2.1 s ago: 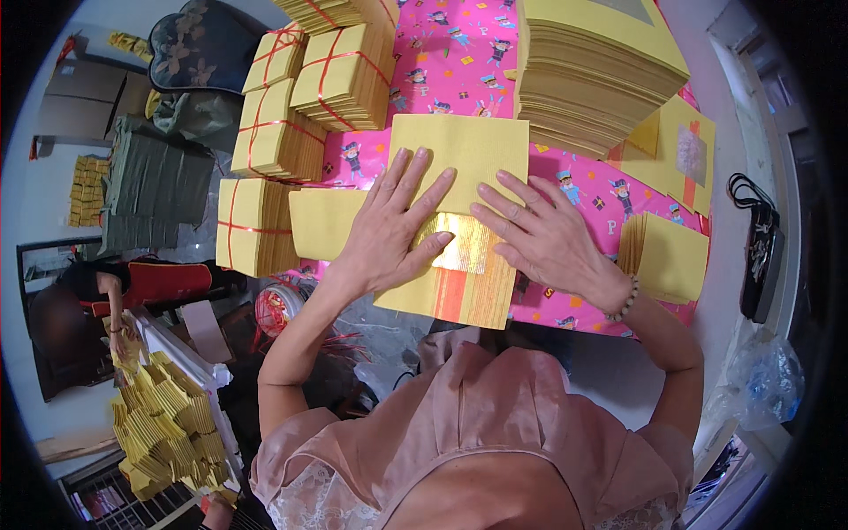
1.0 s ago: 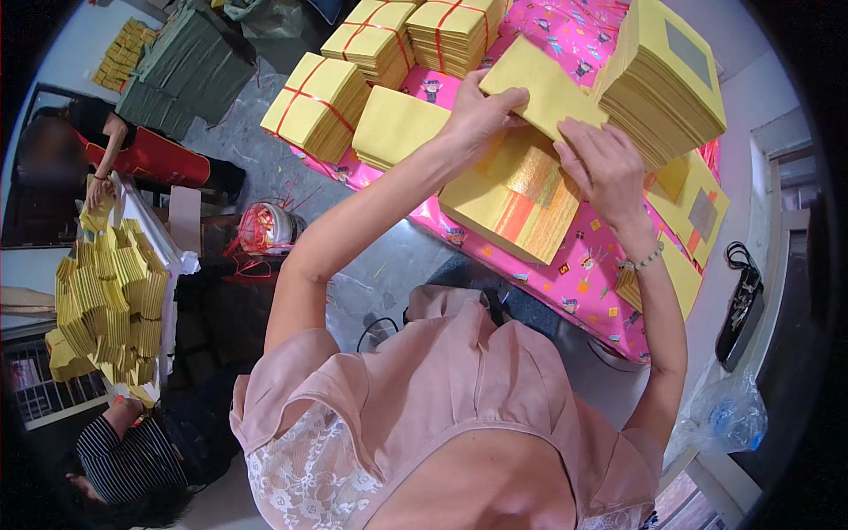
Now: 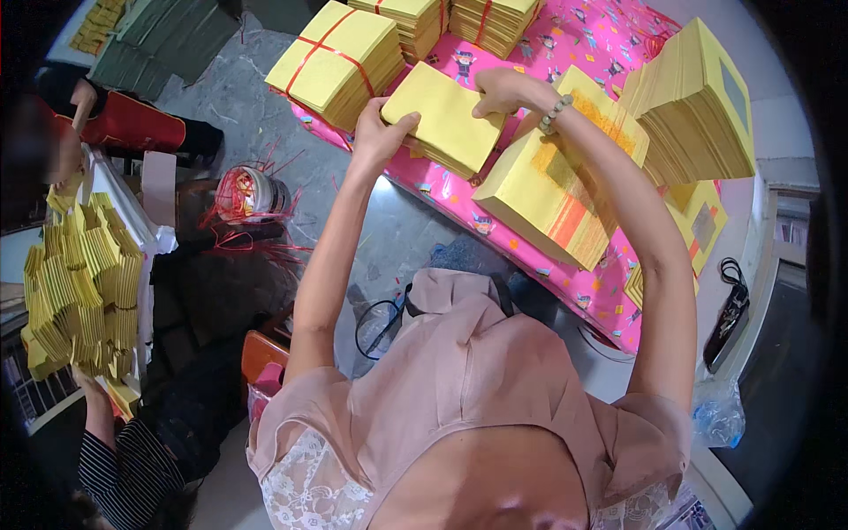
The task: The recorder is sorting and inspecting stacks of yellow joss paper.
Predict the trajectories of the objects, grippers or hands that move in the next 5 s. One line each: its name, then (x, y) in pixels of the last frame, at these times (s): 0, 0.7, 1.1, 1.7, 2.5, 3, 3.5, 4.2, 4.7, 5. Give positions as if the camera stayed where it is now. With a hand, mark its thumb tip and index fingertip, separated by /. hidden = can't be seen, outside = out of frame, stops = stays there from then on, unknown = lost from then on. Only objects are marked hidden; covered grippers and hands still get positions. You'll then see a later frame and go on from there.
yellow joss paper with gold foil: (444, 117) (439, 118) (442, 116) (460, 105) stops
yellow joss paper with gold foil: (567, 162) (567, 162) (567, 162) (567, 162) (580, 169) (581, 166) (583, 163) (603, 129) (597, 129) (591, 131)
left hand: (419, 114)/(399, 104) (409, 112)/(385, 103) (422, 119)/(409, 84) (457, 144)/(435, 95) (519, 173)/(530, 145) (525, 224)/(538, 207) (542, 213)/(541, 200) (586, 184)/(620, 150) (589, 195)/(613, 139) (590, 195)/(611, 140)
right hand: (477, 117)/(491, 101) (469, 116)/(480, 100) (468, 118)/(480, 99) (489, 85)/(502, 75) (579, 258)/(586, 249) (589, 243)/(587, 240) (587, 244)/(587, 240) (636, 145)/(618, 152) (638, 121)/(645, 115) (603, 106)/(603, 96)

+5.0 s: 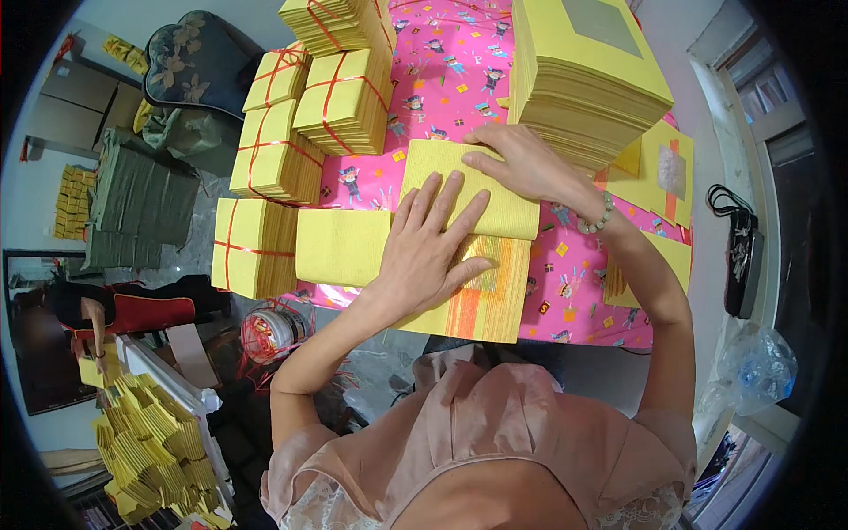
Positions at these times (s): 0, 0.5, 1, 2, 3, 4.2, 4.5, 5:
yellow joss paper with gold foil: (472, 189) (469, 191) (464, 193) (462, 198) (469, 177) (335, 242) (347, 247) (351, 251)
right hand: (468, 157)/(471, 138) (463, 163)/(467, 140) (488, 216)/(485, 175) (502, 288)/(475, 239) (476, 231)/(474, 211) (353, 204)/(367, 196) (374, 213)/(386, 198) (382, 221)/(392, 201)

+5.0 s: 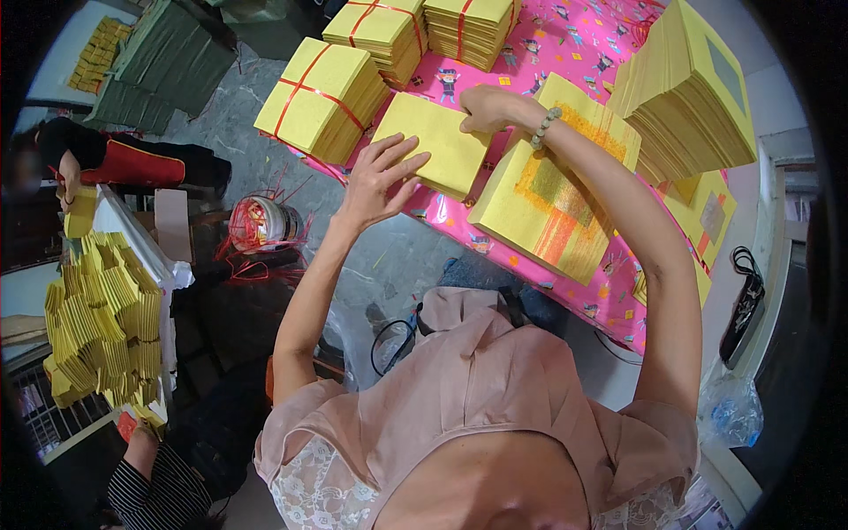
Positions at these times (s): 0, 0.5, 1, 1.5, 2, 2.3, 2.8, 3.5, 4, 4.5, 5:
yellow joss paper with gold foil: (559, 179) (559, 179) (559, 179) (568, 178) (574, 174) (574, 175) (574, 170) (587, 132) (575, 135) stops
left hand: (415, 179)/(427, 154) (438, 175)/(435, 135) (436, 166)/(433, 131) (443, 155)/(443, 124) (518, 243)/(528, 222) (521, 232)/(525, 221) (526, 220)/(522, 211) (578, 201)/(606, 147) unknown
right hand: (464, 133)/(478, 119) (459, 123)/(474, 113) (573, 213)/(578, 196) (561, 270)/(573, 251) (572, 247)/(570, 244) (573, 246)/(567, 242) (574, 246)/(574, 238) (621, 129)/(618, 124) (600, 102)/(602, 99) (587, 105)/(583, 101) (596, 138)/(598, 114)

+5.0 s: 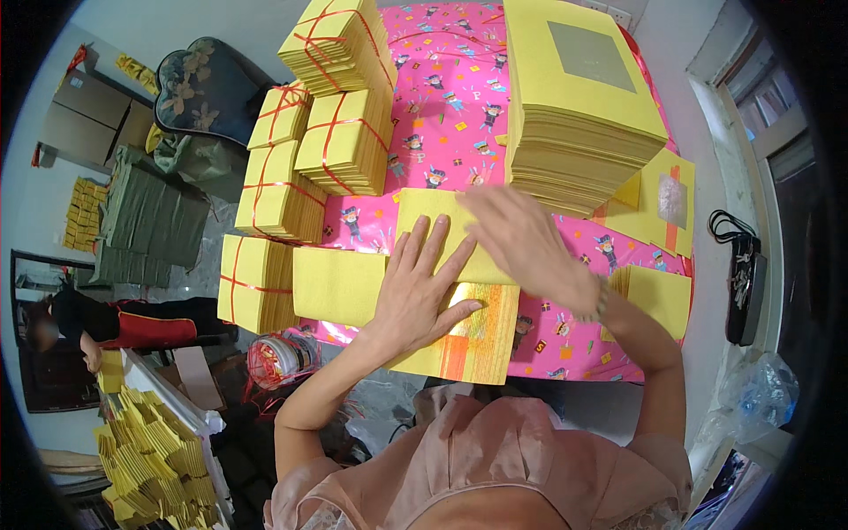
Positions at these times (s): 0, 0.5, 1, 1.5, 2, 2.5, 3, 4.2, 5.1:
yellow joss paper with gold foil: (458, 236) (460, 235) (460, 239) (464, 233) (457, 232) (430, 218) (340, 272) (353, 285) (350, 295)
left hand: (480, 304)/(472, 238) (475, 311)/(470, 243) (472, 316)/(466, 247) (468, 320)/(470, 249) (449, 289)/(460, 237) (442, 234)/(454, 213) (331, 292)/(339, 275) (353, 309)/(358, 290) (353, 306)/(357, 287)
right hand: (475, 232)/(470, 205) (492, 305)/(474, 266) (482, 348)/(466, 287) (493, 334)/(474, 283) (495, 284)/(482, 255) (488, 236)/(480, 207) (355, 222)/(366, 208) (372, 256)/(376, 236) (367, 250)/(372, 230)

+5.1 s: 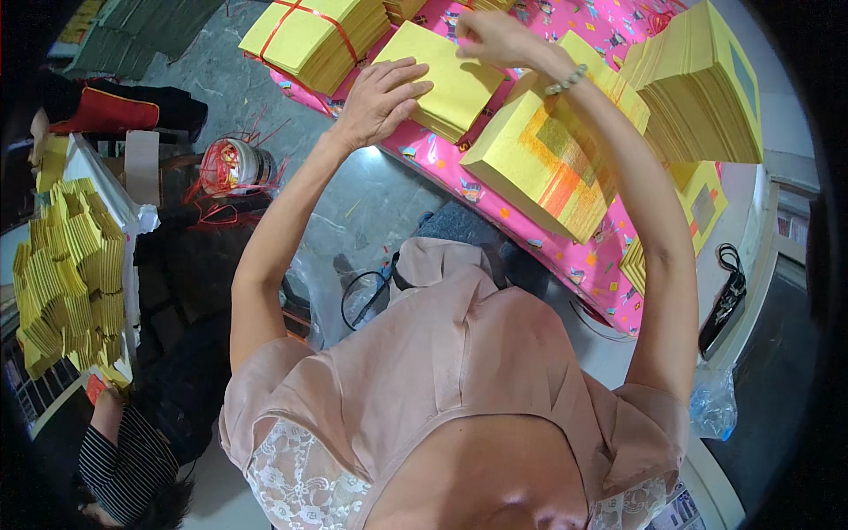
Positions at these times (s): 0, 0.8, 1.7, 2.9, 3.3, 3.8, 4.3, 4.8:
yellow joss paper with gold foil: (562, 138) (559, 145) (562, 134) (594, 115) (592, 97) (596, 95) (582, 98) (583, 95)
left hand: (414, 101)/(428, 84) (424, 82)/(427, 69) (430, 64)/(430, 55) (551, 144)/(573, 117) (572, 167)/(607, 121) (577, 163)/(607, 111) (575, 168)/(600, 113) (573, 168)/(594, 111)
right hand: (459, 56)/(472, 43) (569, 225)/(583, 197) (578, 208)/(576, 200) (605, 165)/(603, 151) (618, 113)/(604, 113) (631, 92)/(642, 89) (591, 82)/(597, 71) (587, 159)/(599, 124)

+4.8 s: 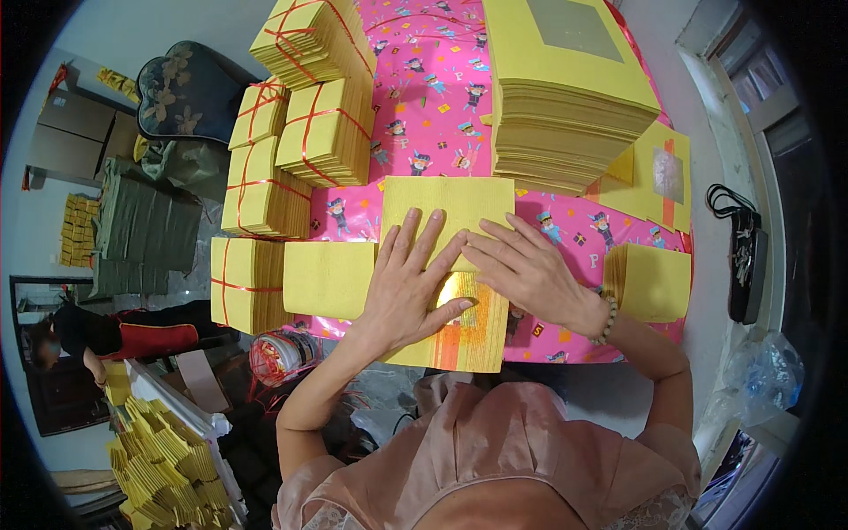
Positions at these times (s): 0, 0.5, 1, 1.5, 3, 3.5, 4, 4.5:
yellow joss paper with gold foil: (448, 224) (448, 230) (439, 238) (450, 243) (308, 324) (315, 312) (314, 311) (316, 302)
right hand: (482, 282)/(470, 246) (491, 279)/(475, 248) (500, 289)/(476, 266) (509, 284)/(486, 266) (361, 210)/(366, 197) (372, 239)/(376, 225) (384, 238)/(373, 232) (367, 245)/(366, 243)

